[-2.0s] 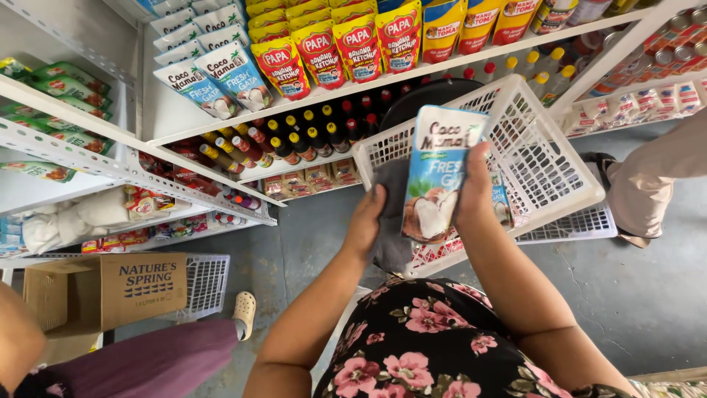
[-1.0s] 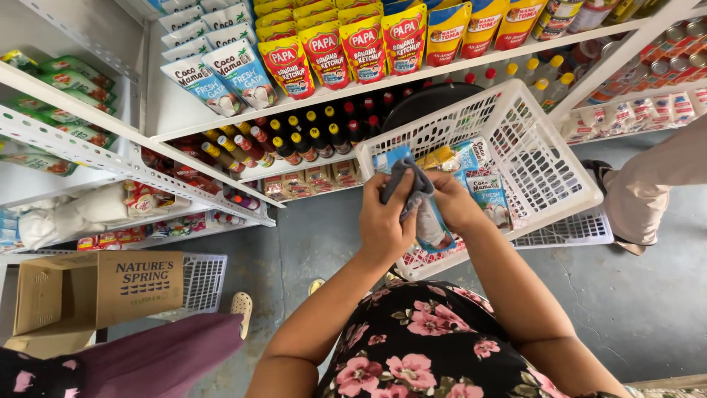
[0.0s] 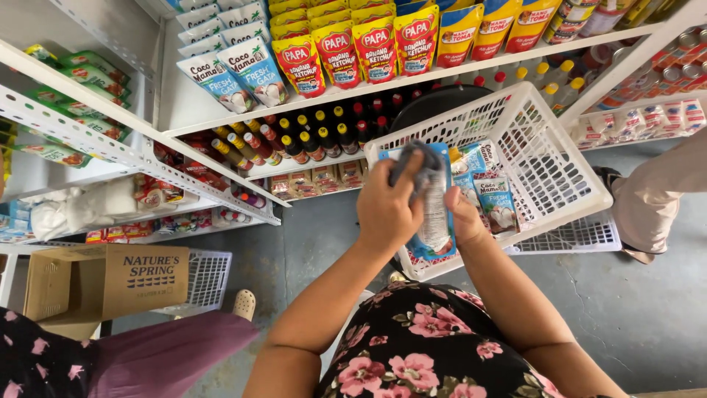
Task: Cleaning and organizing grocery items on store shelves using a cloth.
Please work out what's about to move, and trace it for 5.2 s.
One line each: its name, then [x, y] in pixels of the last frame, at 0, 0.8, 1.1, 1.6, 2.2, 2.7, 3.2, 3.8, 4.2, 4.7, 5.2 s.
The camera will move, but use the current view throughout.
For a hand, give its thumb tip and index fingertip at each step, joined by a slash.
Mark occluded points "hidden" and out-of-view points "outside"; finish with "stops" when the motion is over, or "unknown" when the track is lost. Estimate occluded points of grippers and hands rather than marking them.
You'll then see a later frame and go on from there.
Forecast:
gray cloth: [418, 166] [375, 151] [392, 166] [431, 199] [450, 262] [373, 178] [332, 198] [221, 201] [140, 143] [122, 31] [167, 5]
Coco Mama coconut milk pouch: [433, 208] [430, 206] [433, 205] [444, 176] [453, 169] [404, 165] [374, 192] [276, 180] [202, 134] [164, 23] outside
left hand: [422, 194]/[427, 159] [387, 174]/[378, 148] [404, 188]/[395, 162] [434, 234]/[437, 206] [438, 289]/[449, 270] [402, 184]/[386, 160] [340, 181]/[341, 170] [221, 174]/[224, 159] [142, 128]/[134, 112] [122, 16]/[110, 1] outside
right hand: [458, 189]/[419, 175] [472, 179]/[417, 165] [472, 178]/[421, 170] [487, 161]/[427, 152] [500, 151]/[435, 131] [388, 196]/[395, 158] [402, 157]/[390, 169] [281, 152]/[274, 159] [199, 109]/[199, 120] [193, 97]/[192, 96] [184, 97]/[183, 98]

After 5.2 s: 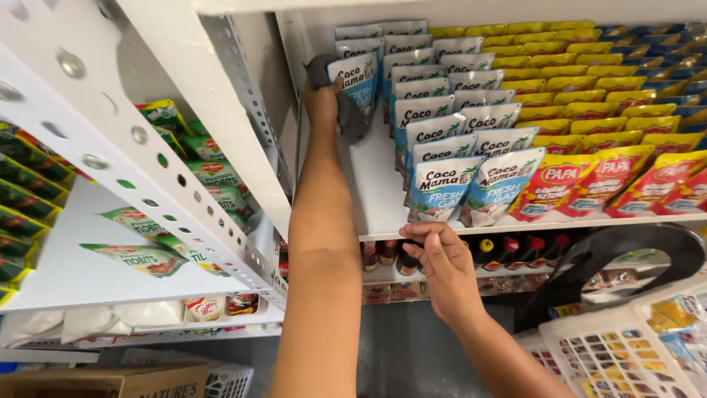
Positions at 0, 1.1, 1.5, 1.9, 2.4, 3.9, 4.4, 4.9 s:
gray cloth: [340, 99] [339, 88] [341, 111] [490, 248] outside outside outside outside
Coco Mama coconut milk pouch: [356, 86] [362, 86] [369, 98] [369, 98] [369, 98] hidden hidden hidden
Coco Mama coconut milk pouch: [634, 344] [634, 344] [634, 344] [634, 344] [634, 344] [616, 337] [621, 345] outside
left hand: [342, 81]/[326, 65] [348, 74]/[331, 56] [344, 88]/[300, 80] [517, 253]/[482, 219] outside outside outside outside
right hand: [434, 234]/[416, 230] [435, 241]/[423, 238] [510, 280]/[496, 275] [648, 349]/[627, 344] outside [615, 343]/[623, 338] [618, 349]/[616, 354] outside

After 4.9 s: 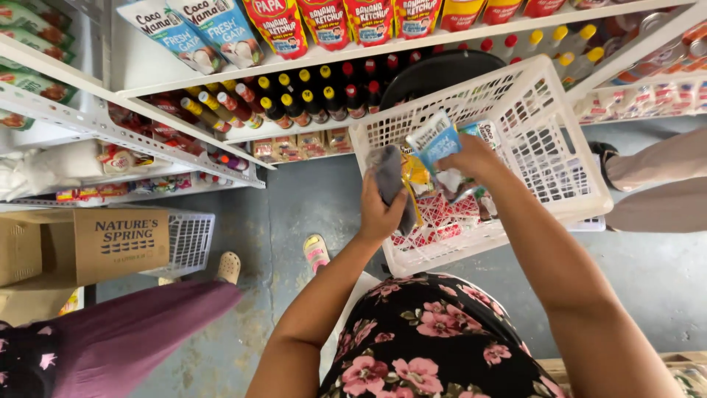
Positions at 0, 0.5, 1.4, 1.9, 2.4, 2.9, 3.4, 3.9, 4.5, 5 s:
gray cloth: [390, 182] [447, 199] [454, 183] [419, 161] [413, 196] [409, 203] [410, 179] [396, 168] [415, 242] [377, 162]
Coco Mama coconut milk pouch: [440, 153] [426, 158] [416, 164] [438, 154] [455, 177] [425, 204] [423, 216] [424, 206] [455, 153] [422, 139]
left hand: [406, 191]/[393, 166] [453, 229]/[456, 200] [459, 206]/[463, 169] [430, 183]/[411, 145] [422, 218]/[418, 184] [413, 199]/[413, 179] [419, 202]/[408, 168] [409, 192]/[408, 159] [427, 236]/[415, 220] [396, 144]/[387, 124]
right hand: [440, 171]/[446, 157] [480, 153]/[417, 179] [493, 179]/[424, 155] [498, 179]/[413, 160] [494, 174]/[433, 158] [424, 170]/[416, 158] [441, 182]/[403, 177] [446, 169]/[407, 169] [497, 138]/[449, 111] [426, 150]/[452, 114]

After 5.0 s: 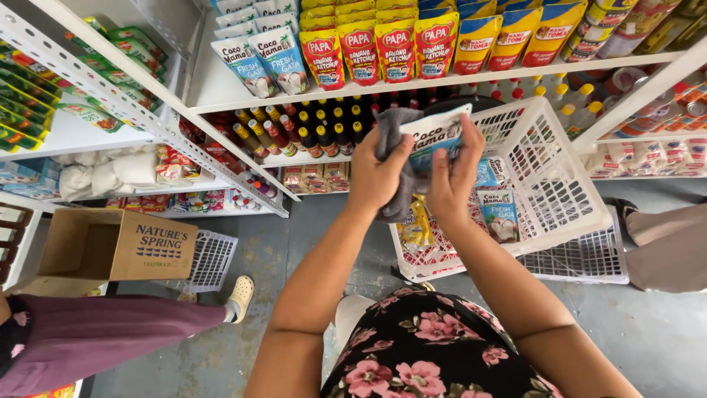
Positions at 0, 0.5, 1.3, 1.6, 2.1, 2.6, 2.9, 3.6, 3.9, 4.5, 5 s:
gray cloth: [395, 155] [345, 165] [166, 114] [169, 58] [192, 4] outside outside [182, 60] [255, 125] [393, 162] [423, 172]
Coco Mama coconut milk pouch: [435, 142] [389, 158] [212, 101] [196, 36] outside outside outside outside stops
Coco Mama coconut milk pouch: [499, 214] [499, 214] [499, 214] [499, 214] [499, 214] [499, 214] [499, 214] [499, 214] [499, 214] [499, 214] [499, 200]
left hand: [413, 139]/[407, 126] [358, 133]/[365, 131] [153, 73]/[170, 72] [146, 15]/[158, 17] outside outside outside [178, 37]/[171, 27] [261, 122]/[262, 113] [401, 155]/[396, 143] [433, 183]/[420, 159]
right hand: [438, 148]/[460, 117] [414, 133]/[405, 139] [218, 73]/[216, 75] [204, 94]/[207, 93] [206, 103]/[208, 105] [223, 97]/[225, 103] [228, 100]/[229, 105] [270, 112]/[270, 111] [340, 142]/[338, 141] [479, 162]/[477, 166] [490, 198]/[515, 191]

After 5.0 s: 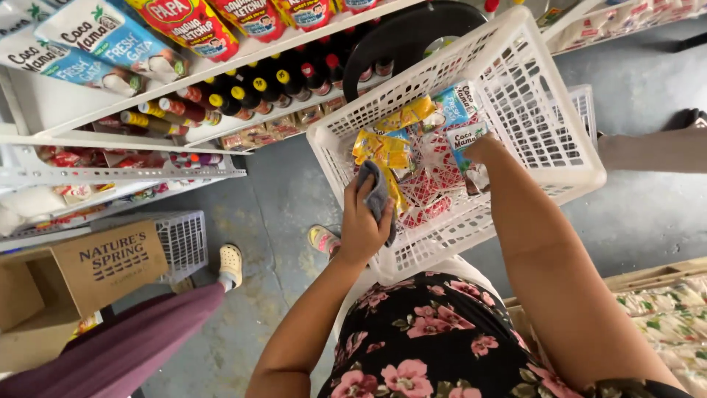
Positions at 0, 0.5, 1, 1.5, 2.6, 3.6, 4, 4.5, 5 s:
gray cloth: [376, 193] [369, 198] [357, 197] [414, 205] [353, 168] [368, 188] [432, 216] [378, 194] [340, 207]
Coco Mama coconut milk pouch: [468, 153] [458, 165] [422, 148] [382, 172] [406, 186] [391, 187] [388, 174] [415, 180] [383, 142]
left hand: [391, 203]/[369, 178] [385, 203]/[364, 181] [380, 205]/[332, 180] [407, 226]/[411, 202] [380, 194]/[349, 154] [383, 204]/[371, 177] [433, 237]/[440, 213] [402, 214]/[380, 180] [346, 202]/[335, 183]
right hand: [458, 153]/[484, 136] [455, 167]/[466, 162] [421, 122]/[409, 130] [462, 169]/[380, 132] [428, 156]/[368, 155] [377, 122]/[376, 124] [388, 110]/[329, 141] [402, 105]/[336, 134] [418, 63]/[397, 91]

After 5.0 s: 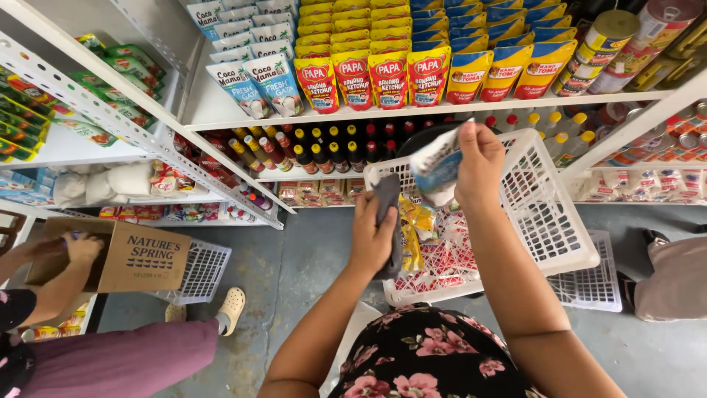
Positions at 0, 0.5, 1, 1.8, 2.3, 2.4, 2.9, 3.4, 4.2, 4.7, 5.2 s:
gray cloth: [388, 216] [370, 183] [304, 197] [154, 79] [187, 34] [189, 25] [184, 24] [222, 136] [418, 209] [417, 208] [408, 212]
Coco Mama coconut milk pouch: [440, 164] [406, 171] [346, 174] [181, 64] [209, 21] [210, 14] [207, 13] [214, 23] [214, 23] hidden hidden
Coco Mama coconut milk pouch: [483, 195] [483, 195] [483, 195] [483, 195] [483, 195] [483, 195] [483, 195] [483, 195] [483, 195] [487, 195] [496, 174]
left hand: [395, 211]/[389, 199] [372, 176]/[374, 159] [300, 176]/[307, 166] [135, 58]/[144, 49] [161, 10]/[174, 4] [164, 4]/outside [160, 6]/outside [214, 128]/[221, 116] [420, 208]/[418, 201] [420, 206]/[417, 198] [412, 205]/[408, 199]
right hand: [474, 124]/[456, 139] [426, 139]/[421, 150] [358, 149]/[358, 160] [219, 113]/[220, 113] [222, 125]/[219, 129] [227, 126]/[223, 130] [234, 127]/[231, 131] [309, 157]/[307, 154] [488, 202]/[485, 209] [486, 196]/[477, 206] [497, 172]/[497, 172]

